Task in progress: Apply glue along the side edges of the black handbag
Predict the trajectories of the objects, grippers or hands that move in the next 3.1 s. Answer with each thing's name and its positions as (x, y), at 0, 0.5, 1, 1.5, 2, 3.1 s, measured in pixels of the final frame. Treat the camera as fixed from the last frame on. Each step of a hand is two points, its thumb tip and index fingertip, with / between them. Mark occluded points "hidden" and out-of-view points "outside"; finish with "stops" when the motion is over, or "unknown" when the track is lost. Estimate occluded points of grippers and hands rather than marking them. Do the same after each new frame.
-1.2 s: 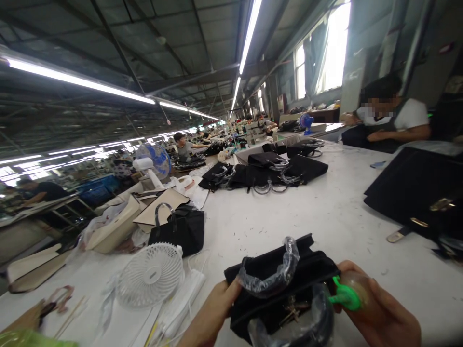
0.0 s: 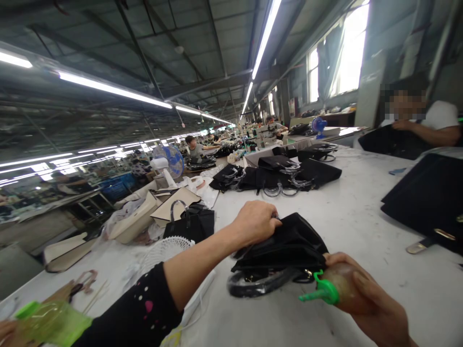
black handbag with gold clasp and plastic-wrapped handles: (282, 253) (282, 259) (282, 261) (283, 259) (282, 267) (279, 263)
amber glue bottle with green nozzle: (346, 290) (353, 292) (357, 291) (343, 304) (347, 322) (338, 308)
left hand: (280, 222)/(276, 221) (283, 229)/(281, 230) (280, 232)/(279, 235) (284, 230)/(279, 231) (280, 215)/(279, 210) (293, 248)/(288, 251)
right hand: (353, 273)/(333, 263) (362, 274)/(339, 263) (368, 278)/(341, 265) (361, 301)/(328, 281) (370, 319)/(341, 300) (352, 308)/(323, 291)

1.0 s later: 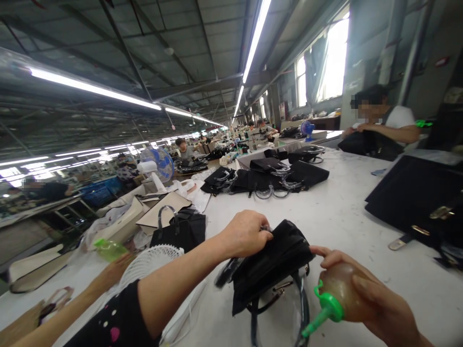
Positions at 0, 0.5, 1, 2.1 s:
amber glue bottle with green nozzle: (344, 293) (331, 307) (336, 325) (327, 312)
left hand: (270, 236)/(270, 239) (275, 234)/(270, 235) (271, 218)/(270, 213) (284, 251)/(280, 255)
right hand: (354, 279)/(329, 267) (348, 303)/(317, 284) (358, 320)/(330, 303) (340, 311)/(312, 295)

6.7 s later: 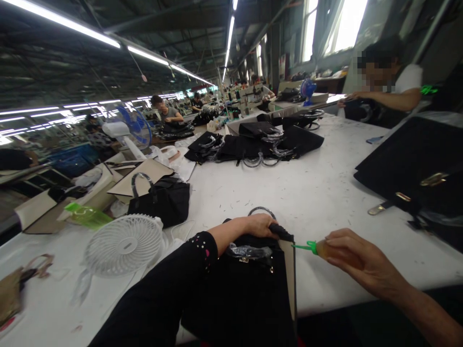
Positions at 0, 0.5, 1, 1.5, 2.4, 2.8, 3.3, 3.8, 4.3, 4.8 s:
black handbag with gold clasp and plastic-wrapped handles: (242, 289) (242, 292) (243, 295) (246, 296) (246, 300) (243, 298) (242, 295) stops
amber glue bottle with green nozzle: (337, 253) (337, 251) (343, 262) (344, 279) (356, 311) (348, 302) (352, 308) (362, 334) (366, 340) outside
right hand: (332, 259)/(325, 248) (333, 255)/(327, 246) (338, 271)/(335, 257) (339, 283)/(334, 268) (350, 318)/(343, 296) (344, 317)/(337, 285) (348, 323)/(343, 284) (355, 342)/(341, 306) outside/(353, 316) outside/(349, 328)

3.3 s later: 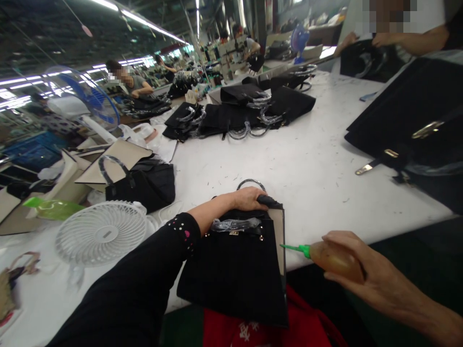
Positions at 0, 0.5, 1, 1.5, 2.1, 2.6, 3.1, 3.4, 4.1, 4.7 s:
black handbag with gold clasp and plastic-wrapped handles: (234, 262) (235, 263) (235, 262) (234, 261) (240, 238) (236, 229) (241, 236) (241, 236) stops
amber glue bottle with green nozzle: (334, 260) (341, 280) (344, 284) (345, 299) (340, 272) (330, 238) (331, 231) stops
left hand: (267, 209)/(270, 207) (266, 210)/(272, 207) (265, 210)/(268, 206) (266, 209)/(271, 206) (258, 186)/(255, 187) (252, 204)/(261, 197) (244, 213)/(261, 201) (239, 224)/(259, 206) (248, 223)/(261, 205) (251, 225)/(262, 206)
right hand: (329, 272)/(327, 241) (335, 286)/(324, 260) (340, 295)/(334, 267) (341, 307)/(330, 278) (336, 282)/(329, 256) (324, 242)/(323, 223) (326, 234)/(323, 215) (326, 235)/(323, 217) stops

